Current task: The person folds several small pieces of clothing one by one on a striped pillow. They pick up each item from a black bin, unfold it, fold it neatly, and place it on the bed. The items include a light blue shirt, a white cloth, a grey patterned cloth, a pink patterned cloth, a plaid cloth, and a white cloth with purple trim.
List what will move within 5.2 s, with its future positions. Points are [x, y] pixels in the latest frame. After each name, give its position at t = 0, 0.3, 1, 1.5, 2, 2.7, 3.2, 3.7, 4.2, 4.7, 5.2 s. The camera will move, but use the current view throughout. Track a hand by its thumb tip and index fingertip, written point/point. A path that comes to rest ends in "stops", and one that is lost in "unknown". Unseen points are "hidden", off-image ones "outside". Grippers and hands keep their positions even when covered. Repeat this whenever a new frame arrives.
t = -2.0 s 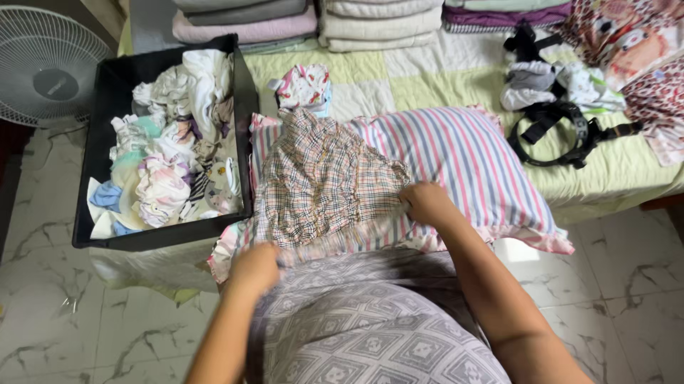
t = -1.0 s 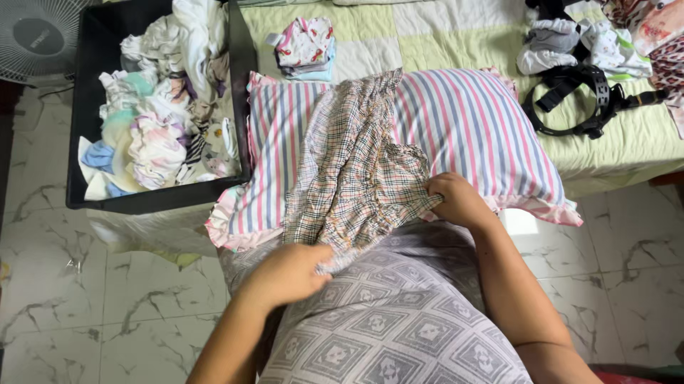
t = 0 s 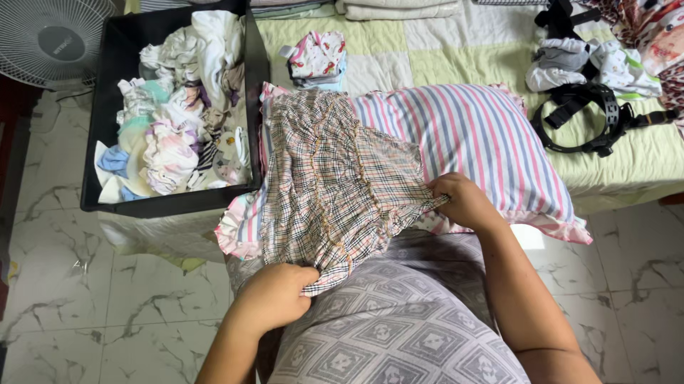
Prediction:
plaid cloth: [337, 187] [332, 181] [316, 179] [334, 133] [349, 95] [346, 137] [334, 151] [373, 133] [349, 135] [349, 136] [365, 100]
left hand: [305, 295]/[307, 285] [263, 275]/[263, 263] [390, 205]/[382, 208] outside outside [185, 69]/[199, 30] [230, 51]/[228, 19] outside [391, 26]/outside [370, 9]/outside outside
right hand: [440, 206]/[436, 195] [428, 218]/[419, 209] [380, 221]/[385, 191] [346, 77]/[345, 50] outside [428, 36]/[415, 9] [454, 31]/[457, 18] outside [396, 12]/outside [397, 160]/[392, 125] [391, 153]/[395, 141]

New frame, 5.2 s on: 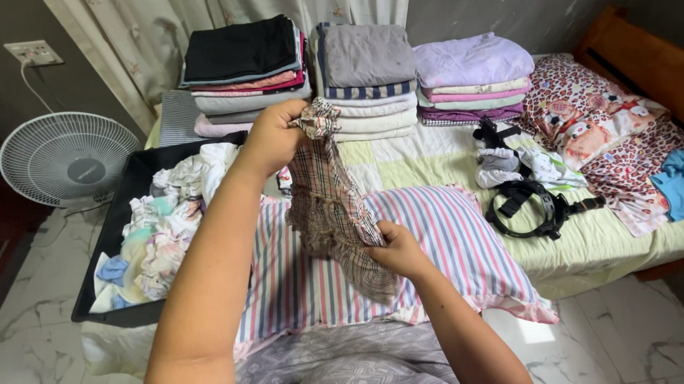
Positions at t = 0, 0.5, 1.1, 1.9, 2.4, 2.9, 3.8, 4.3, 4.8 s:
plaid cloth: [333, 208] [352, 183] [366, 259] [329, 266] [337, 263] [353, 261] [349, 276] [346, 275] [350, 267]
left hand: [319, 130]/[321, 121] [269, 142]/[274, 135] [268, 327]/[285, 315] [278, 336]/[282, 323] [270, 356]/[281, 338] [342, 312]/[328, 255] [324, 336]/[343, 307] [339, 267]/[323, 257] [337, 277]/[326, 258]
right hand: [362, 250]/[365, 239] [420, 224]/[419, 211] [434, 296]/[421, 288] [342, 225]/[339, 207] [314, 348]/[303, 304] [357, 292]/[353, 291] [363, 339]/[358, 314] [353, 259]/[364, 236] [367, 268]/[362, 249]

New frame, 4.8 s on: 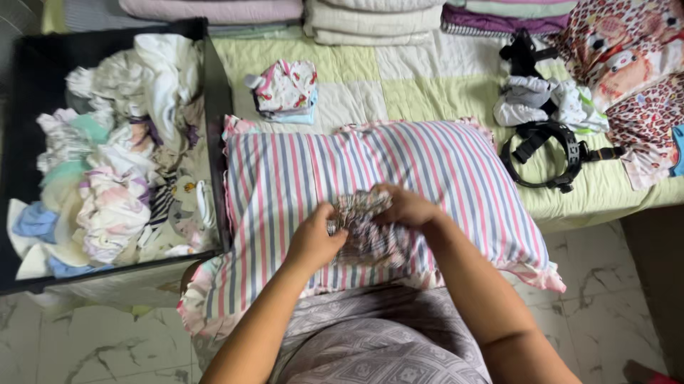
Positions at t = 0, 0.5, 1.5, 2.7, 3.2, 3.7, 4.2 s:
plaid cloth: [363, 226] [355, 111] [351, 103] [375, 122] stops
white garment with purple trim: [112, 214] [112, 214] [112, 214] [199, 181] [354, 219] [345, 229] [382, 244]
left hand: [344, 232]/[330, 207] [324, 201]/[312, 186] [318, 199]/[314, 191] [187, 209]/[162, 182] [307, 242]/[308, 235] [323, 244]/[312, 219] [387, 276]/[372, 226]
right hand: [379, 222]/[371, 194] [365, 109]/[355, 86] [357, 128]/[352, 109] [354, 199]/[359, 156] [395, 231]/[414, 218] [357, 272]/[354, 233] [394, 217]/[394, 207]

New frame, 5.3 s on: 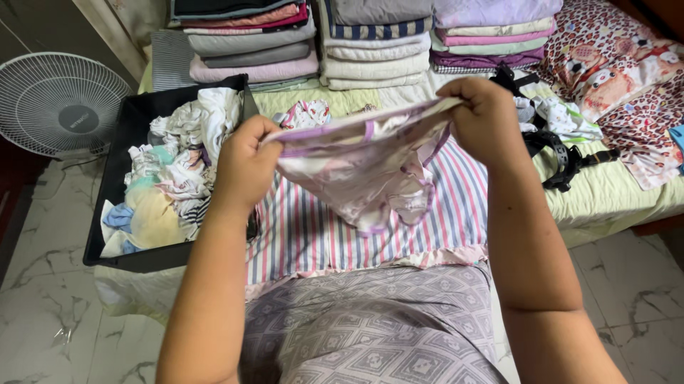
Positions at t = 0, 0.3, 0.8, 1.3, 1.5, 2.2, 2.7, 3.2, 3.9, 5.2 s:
white garment with purple trim: [369, 165] [355, 146] [341, 154] [348, 193] [344, 194] [332, 205] [331, 210] [324, 188] [340, 174] [329, 60]
left hand: [280, 143]/[281, 142] [283, 109]/[275, 111] [276, 190]/[264, 180] [307, 232]/[308, 205] [285, 231]/[291, 222] [244, 238]/[241, 227] [348, 289]/[365, 270] [263, 232]/[277, 225] [228, 210]/[241, 207] outside
right hand: [451, 105]/[441, 94] [460, 76]/[447, 67] [443, 192]/[432, 192] [371, 250]/[369, 223] [373, 257]/[366, 243] [365, 291]/[335, 266] [406, 168]/[401, 162] [412, 136]/[406, 135] [458, 125]/[457, 94] outside

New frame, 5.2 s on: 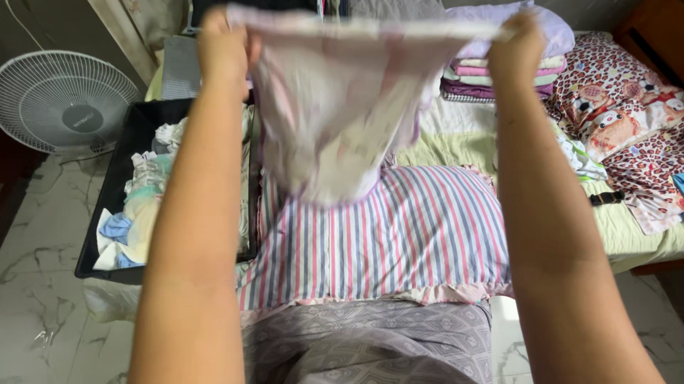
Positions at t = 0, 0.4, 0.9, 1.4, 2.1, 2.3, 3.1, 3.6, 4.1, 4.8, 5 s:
white garment with purple trim: [342, 101] [371, 142] [352, 207] [347, 227] [346, 225] [345, 227] [347, 234] [336, 231] [345, 231] [337, 235] [338, 234]
left hand: [244, 30]/[243, 23] [256, 166]/[259, 162] [293, 253]/[290, 250] [276, 304]/[276, 300] [273, 279]/[268, 260] [267, 276]/[260, 250] [281, 181]/[276, 176] [296, 197]/[307, 192] [299, 206]/[301, 196] [284, 240]/[290, 233] [283, 223]/[285, 212]
right hand: [502, 34]/[503, 22] [509, 152]/[504, 151] [459, 239]/[450, 228] [467, 259]/[457, 250] [436, 237]/[437, 232] [435, 238]/[436, 217] [409, 194]/[414, 176] [332, 190]/[334, 182] [370, 192]/[358, 169] [382, 230]/[369, 228] [382, 189]/[375, 169]

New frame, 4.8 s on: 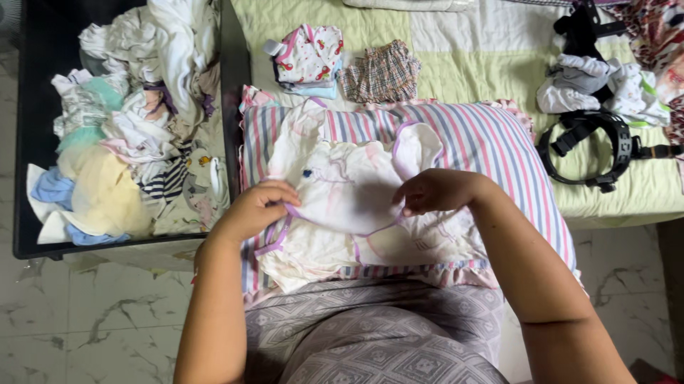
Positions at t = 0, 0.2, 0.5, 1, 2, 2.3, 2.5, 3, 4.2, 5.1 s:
white garment with purple trim: [353, 203] [352, 198] [349, 197] [362, 195] [364, 195] [363, 196] [360, 200] [363, 199] [365, 215] [367, 237]
left hand: [288, 207]/[295, 198] [285, 182]/[287, 167] [287, 174]/[289, 153] [274, 170]/[270, 150] [272, 149]/[266, 151] [263, 154]/[258, 157] [262, 156]/[259, 161] [280, 178]/[256, 159] [276, 307]/[294, 289] [265, 278]/[282, 256]
right hand: [408, 199]/[391, 194] [410, 144]/[405, 115] [412, 133]/[401, 126] [453, 146]/[454, 131] [453, 123]/[458, 132] [442, 123]/[457, 117] [446, 154]/[460, 157] [462, 188]/[469, 177] [473, 258]/[464, 235] [496, 203]/[497, 203]

